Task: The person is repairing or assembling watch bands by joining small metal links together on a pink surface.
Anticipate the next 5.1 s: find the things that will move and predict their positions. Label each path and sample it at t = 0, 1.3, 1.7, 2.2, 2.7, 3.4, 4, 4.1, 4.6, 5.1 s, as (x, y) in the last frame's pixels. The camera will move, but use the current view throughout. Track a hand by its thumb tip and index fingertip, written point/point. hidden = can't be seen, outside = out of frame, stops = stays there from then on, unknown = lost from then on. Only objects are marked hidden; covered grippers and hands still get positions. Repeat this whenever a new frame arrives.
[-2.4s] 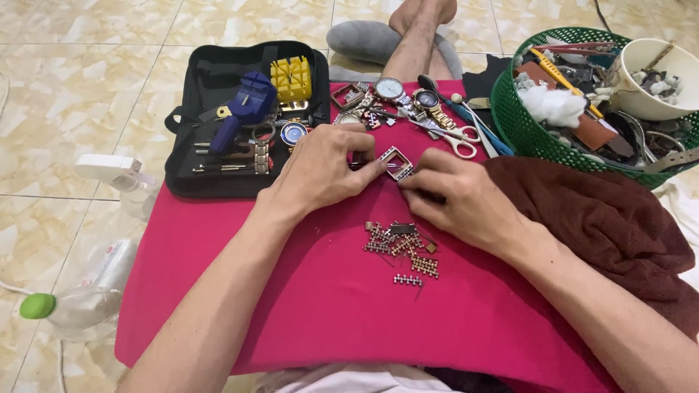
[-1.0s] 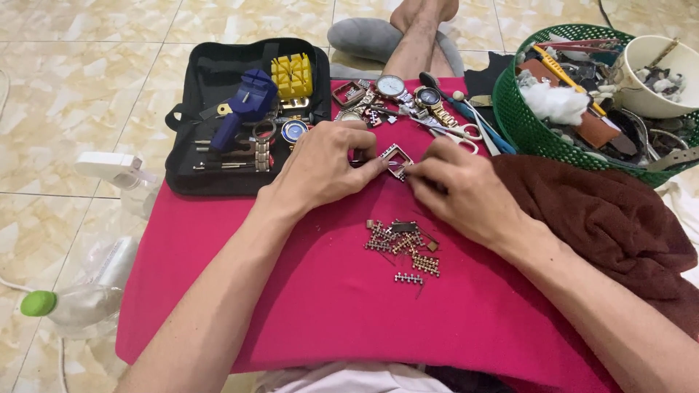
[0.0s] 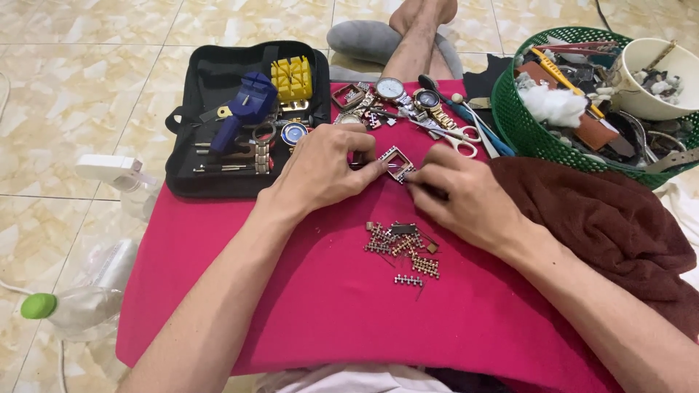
right hand: (411, 187)/(414, 183) (416, 185)/(421, 179) (415, 180)/(420, 176) (422, 174)/(424, 169) (429, 169)/(430, 163) (414, 184)/(417, 172) (417, 179)/(416, 172) stops

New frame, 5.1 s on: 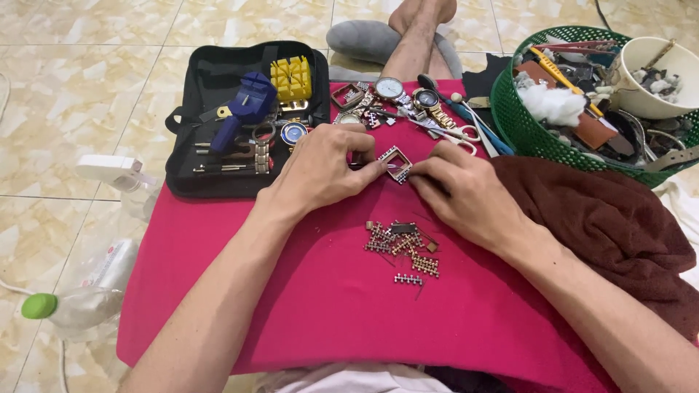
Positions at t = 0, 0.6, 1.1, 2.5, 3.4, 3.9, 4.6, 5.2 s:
right hand: (417, 178)/(413, 171) (426, 165)/(423, 159) (414, 181)/(411, 174) (419, 176)/(416, 169) (419, 169)/(418, 160) (419, 175)/(416, 168) (431, 169)/(424, 158) (419, 172)/(420, 166)

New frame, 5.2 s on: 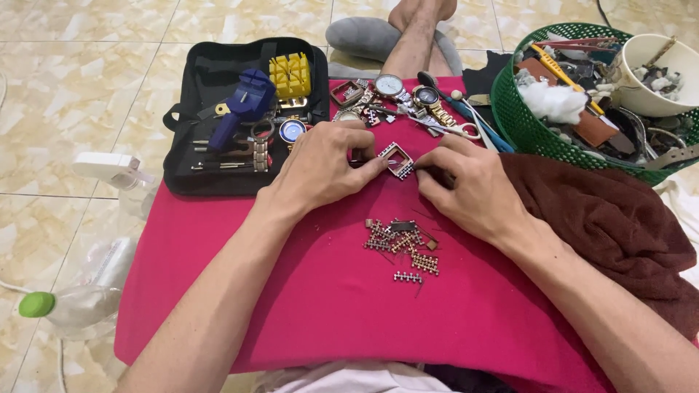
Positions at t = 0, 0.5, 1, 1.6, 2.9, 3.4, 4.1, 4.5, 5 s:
right hand: (419, 171)/(420, 165) (418, 173)/(422, 166) (426, 172)/(425, 167) (415, 173)/(416, 168) (418, 168)/(417, 160) (409, 185)/(411, 177) stops

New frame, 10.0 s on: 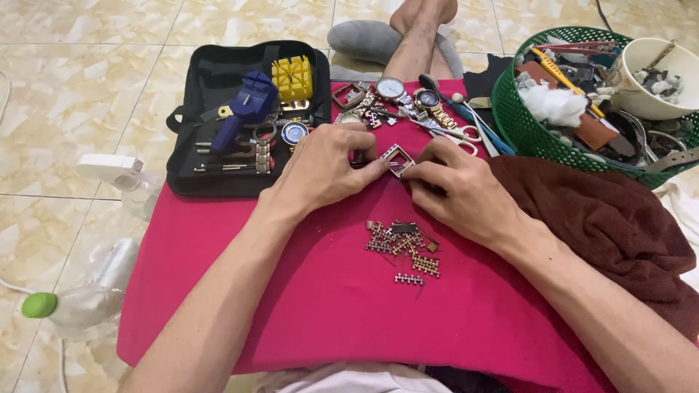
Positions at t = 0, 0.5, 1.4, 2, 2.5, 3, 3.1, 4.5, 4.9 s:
right hand: (414, 185)/(407, 175) (410, 187)/(410, 177) (411, 186)/(410, 180) (414, 180)/(419, 173) (416, 179)/(418, 171) (414, 182)/(410, 172) (418, 177)/(415, 167) (414, 184)/(417, 178) (418, 176)/(421, 170)

